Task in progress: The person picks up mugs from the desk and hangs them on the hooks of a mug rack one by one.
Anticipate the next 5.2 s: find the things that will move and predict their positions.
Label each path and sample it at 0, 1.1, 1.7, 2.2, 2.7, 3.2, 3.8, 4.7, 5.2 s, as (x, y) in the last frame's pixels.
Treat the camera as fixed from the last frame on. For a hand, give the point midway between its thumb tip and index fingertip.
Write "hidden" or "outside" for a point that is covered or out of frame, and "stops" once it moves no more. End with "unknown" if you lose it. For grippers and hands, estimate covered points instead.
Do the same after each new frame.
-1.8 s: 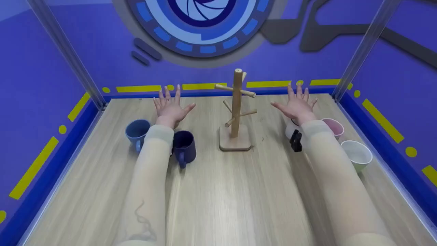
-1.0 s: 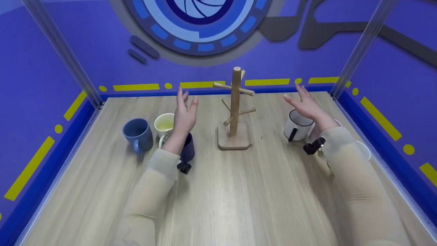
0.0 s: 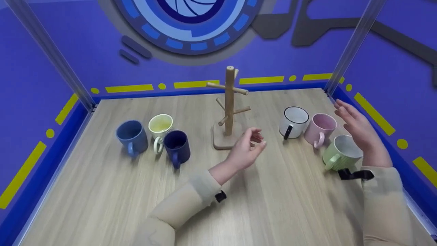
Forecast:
light green ribbed mug: (342, 153) (342, 152) (341, 156) (333, 157) (309, 153) (286, 149) (258, 146) (227, 137) (227, 135)
left hand: (266, 139) (323, 162) (328, 168) (324, 155) (310, 143) (285, 137) (250, 145) (219, 136) (219, 134)
right hand: (340, 106) (342, 148) (341, 151) (339, 154) (315, 154) (296, 153) (270, 149) (238, 135) (237, 134)

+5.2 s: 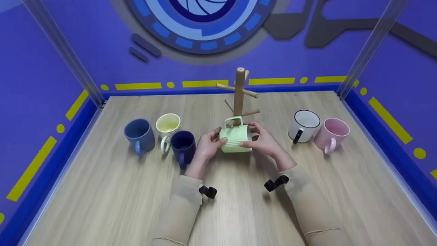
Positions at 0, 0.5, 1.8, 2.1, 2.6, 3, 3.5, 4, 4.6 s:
light green ribbed mug: (235, 138) (235, 138) (230, 139) (230, 139) (232, 134) (230, 130) (223, 123) stops
left hand: (226, 136) (229, 127) (225, 122) (223, 121) (228, 120) (229, 117) (244, 128) (249, 133) (249, 132)
right hand: (245, 137) (243, 136) (252, 131) (252, 131) (250, 131) (246, 130) (247, 131) (277, 131) (338, 129)

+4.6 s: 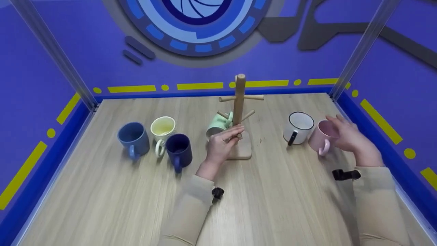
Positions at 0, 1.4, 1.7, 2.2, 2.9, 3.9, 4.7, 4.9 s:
pink mug: (324, 137) (327, 141) (309, 140) (274, 141) (262, 143) (248, 146) (244, 144) (243, 144)
left hand: (244, 135) (244, 135) (244, 135) (244, 135) (243, 131) (240, 155) stops
right hand: (331, 131) (331, 140) (316, 140) (285, 140) (271, 138) (257, 143) (254, 139) (254, 140)

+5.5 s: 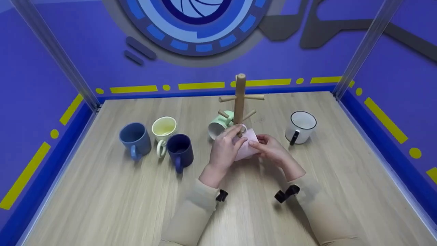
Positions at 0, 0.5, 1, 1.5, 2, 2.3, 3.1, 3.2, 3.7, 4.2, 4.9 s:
light green ribbed mug: (219, 126) (219, 126) (219, 126) (236, 118) (252, 124) (256, 124) stops
pink mug: (247, 145) (247, 145) (246, 145) (238, 144) (233, 142) (229, 139) (229, 132) (224, 126) stops
left hand: (246, 134) (247, 135) (245, 135) (232, 131) (227, 123) (226, 118) (226, 111) (230, 115) (243, 132) (246, 136) (246, 136)
right hand: (253, 142) (260, 120) (255, 114) (258, 122) (256, 132) (252, 135) (244, 137) (244, 137) (249, 135) (294, 118) (302, 125)

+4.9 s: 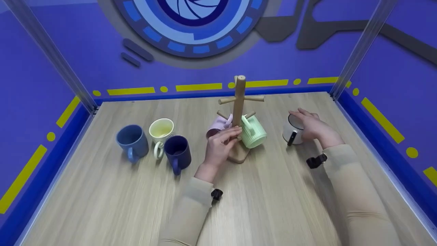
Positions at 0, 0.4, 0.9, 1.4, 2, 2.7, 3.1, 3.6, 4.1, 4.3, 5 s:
white mug with black handle: (294, 129) (294, 129) (297, 129) (286, 130) (262, 144) (250, 154) (247, 151) (244, 152) (242, 151) (241, 150) (238, 150)
left hand: (243, 137) (243, 137) (243, 137) (243, 137) (241, 135) (243, 156) (239, 158) (234, 161) (233, 160) (233, 160) (210, 171)
right hand: (300, 126) (298, 126) (304, 128) (296, 131) (272, 140) (257, 148) (255, 150) (253, 152) (250, 152) stops

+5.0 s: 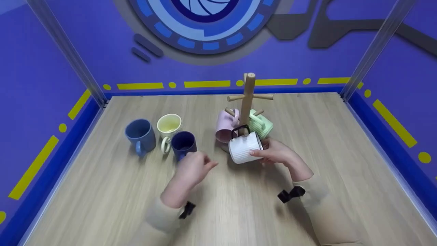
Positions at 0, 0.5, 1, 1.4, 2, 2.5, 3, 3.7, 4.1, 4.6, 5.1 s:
dark navy mug: (184, 145) (184, 148) (184, 147) (186, 147) (190, 154) (195, 143) (218, 121) (232, 117) (234, 117) (237, 118) (237, 119)
left hand: (216, 167) (188, 169) (184, 168) (182, 162) (186, 150) (181, 131) (207, 127) (221, 120) (220, 116) (237, 99) (237, 100)
right hand: (256, 153) (263, 131) (216, 143) (200, 149) (198, 155) (207, 146) (233, 125) (245, 119) (246, 119) (259, 107) (266, 100)

